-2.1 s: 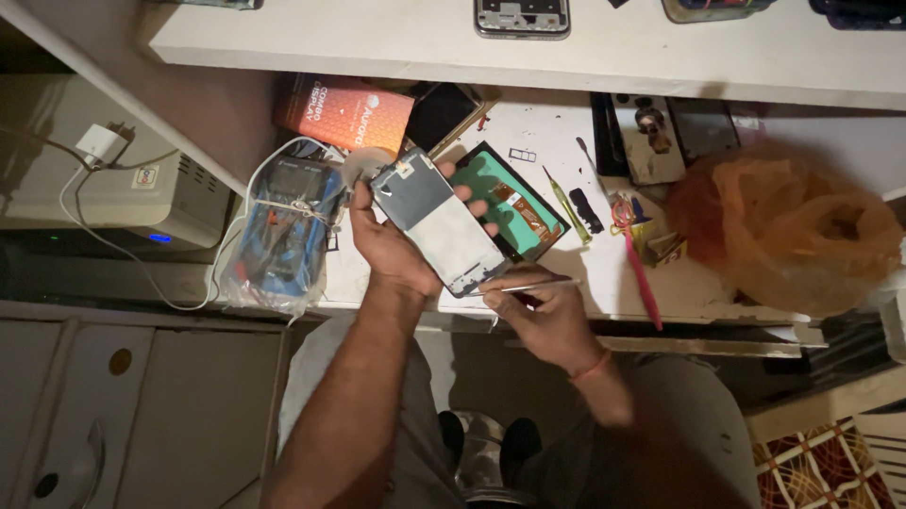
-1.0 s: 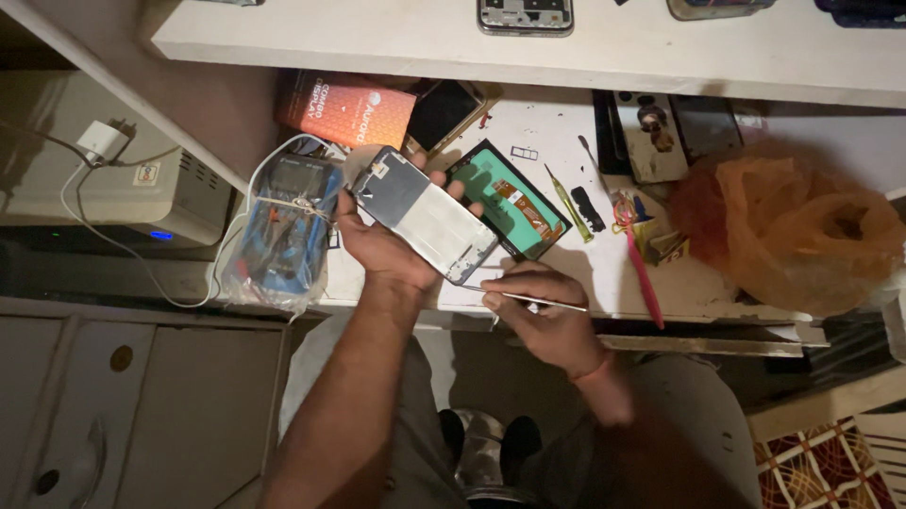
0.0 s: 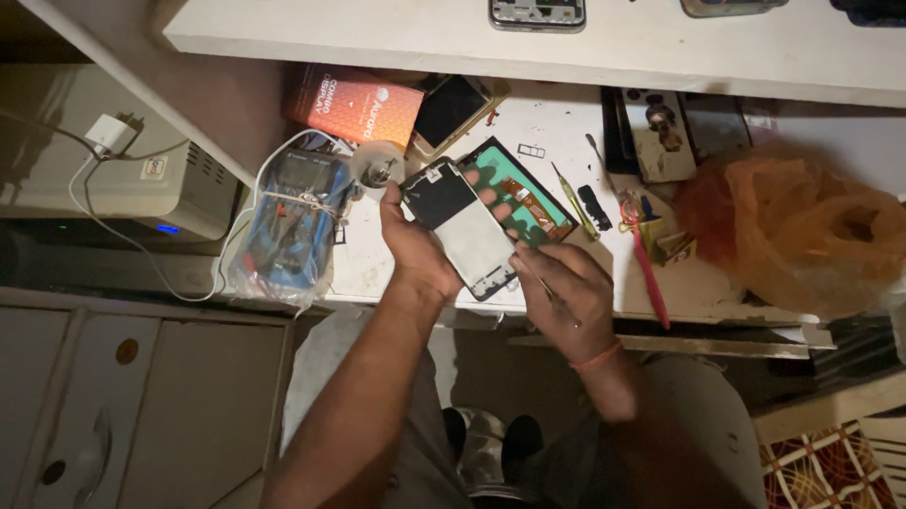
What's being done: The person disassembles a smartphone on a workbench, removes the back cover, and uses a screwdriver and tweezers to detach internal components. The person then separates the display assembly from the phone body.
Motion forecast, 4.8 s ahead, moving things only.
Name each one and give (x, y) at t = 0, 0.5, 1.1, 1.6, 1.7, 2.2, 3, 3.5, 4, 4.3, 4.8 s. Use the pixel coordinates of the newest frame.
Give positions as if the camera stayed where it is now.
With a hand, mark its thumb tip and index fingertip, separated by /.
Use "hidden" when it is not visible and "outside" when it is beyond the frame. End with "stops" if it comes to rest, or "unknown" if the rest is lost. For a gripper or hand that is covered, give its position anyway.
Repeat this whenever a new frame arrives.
black and silver phone frame: (462, 229) (481, 239) (511, 268) (513, 277) (513, 276) (514, 278) (513, 274) (513, 275) (517, 285) (514, 282) (514, 276)
thin metal pry tool: (546, 287) (556, 284) (588, 253) (601, 238) (601, 238) (601, 241) (587, 251) (582, 249) (579, 252) (573, 258) (586, 251)
left hand: (388, 185)/(473, 174) (424, 181)/(509, 192) (474, 191)/(549, 232) (483, 193)/(558, 245) (484, 192)/(561, 246) (487, 196)/(559, 245) (481, 193)/(554, 230) (481, 195)/(552, 229) (501, 205)/(559, 265) (491, 203)/(550, 237) (486, 198)/(554, 237)
right hand: (515, 267)/(518, 242) (526, 257)/(527, 235) (561, 235)/(563, 211) (567, 231)/(566, 216) (567, 231)/(564, 216) (564, 234)/(566, 217) (547, 244)/(555, 223) (546, 242)/(552, 222) (539, 248)/(549, 227) (528, 257)/(536, 234) (545, 245)/(555, 222)

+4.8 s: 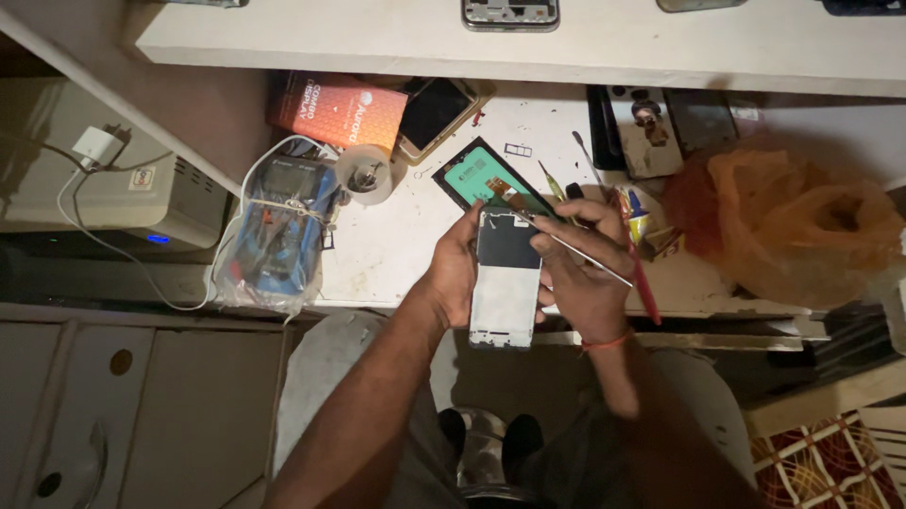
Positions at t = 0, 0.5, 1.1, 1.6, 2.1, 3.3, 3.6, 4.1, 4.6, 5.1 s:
black and silver phone frame: (505, 276) (506, 280) (501, 278) (460, 233) (443, 225) (441, 225) (441, 226) (441, 226) (450, 231) (494, 256)
thin metal pry tool: (575, 249) (576, 250) (519, 270) (503, 326) (540, 299) (566, 290) (561, 291) (559, 294) (548, 301) (553, 275)
left hand: (476, 199)/(544, 236) (479, 198)/(549, 241) (481, 204)/(532, 226) (393, 181)/(471, 175) (367, 183)/(455, 172) (364, 191)/(448, 168) (365, 192)/(448, 170) (366, 192)/(449, 168) (378, 197)/(464, 179) (437, 193)/(523, 211)
right hand: (534, 243)/(544, 220) (533, 245)/(543, 224) (495, 266)/(502, 242) (471, 319)/(466, 300) (509, 302)/(500, 287) (532, 274)/(539, 263) (527, 275)/(536, 267) (527, 276)/(536, 270) (521, 280)/(522, 272) (530, 246)/(530, 253)

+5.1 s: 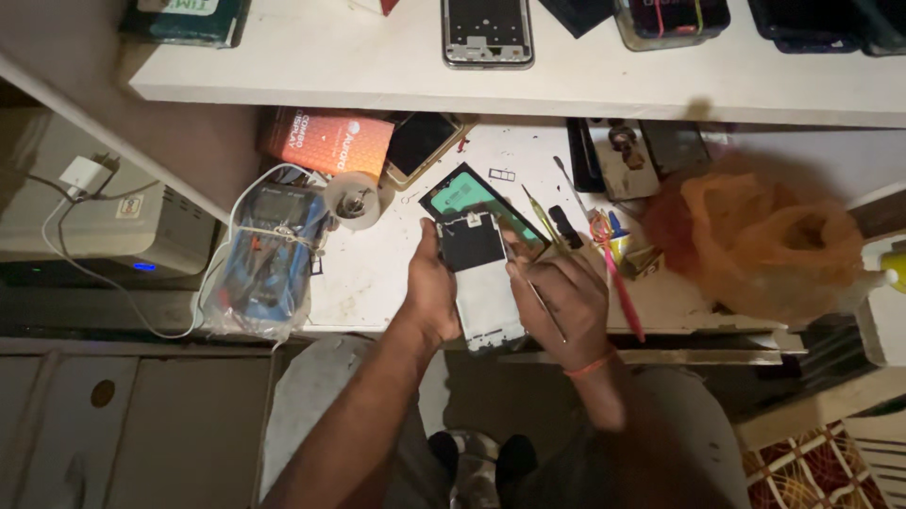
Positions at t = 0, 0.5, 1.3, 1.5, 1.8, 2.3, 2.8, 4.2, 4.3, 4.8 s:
black and silver phone frame: (481, 279) (489, 293) (488, 298) (488, 303) (487, 302) (488, 303) (489, 303) (494, 303) stops
thin metal pry tool: (538, 297) (572, 270) (584, 262) (581, 261) (586, 263) (575, 262) (576, 263) (561, 271) (561, 271) (555, 276)
left hand: (425, 218)/(508, 233) (444, 221)/(530, 254) (450, 218)/(530, 263) (459, 220)/(538, 273) (457, 219)/(534, 267) (459, 220)/(536, 273) (457, 221)/(535, 273) (462, 225)/(533, 262) (463, 225)/(535, 261) (471, 229)/(537, 275)
right hand: (515, 269)/(515, 276) (535, 256)/(536, 248) (551, 255)/(547, 250) (551, 257)/(552, 249) (556, 255)/(557, 249) (549, 262)/(551, 255) (550, 262)/(551, 253) (528, 266)/(531, 249) (528, 266)/(533, 249) (522, 273)/(525, 259)

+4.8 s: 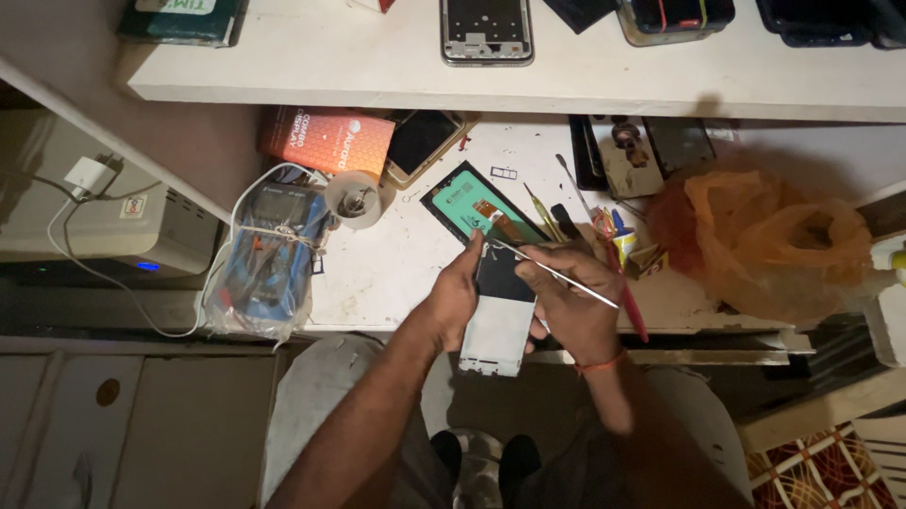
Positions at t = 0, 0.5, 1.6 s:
black and silver phone frame: (501, 307) (470, 269) (440, 246)
thin metal pry tool: (558, 274) (576, 251) hidden
left hand: (474, 228)/(540, 274) (406, 217)/(497, 222) (429, 213)/(452, 204)
right hand: (525, 272)/(527, 257) (581, 242)/(574, 237) (460, 282)/(481, 220)

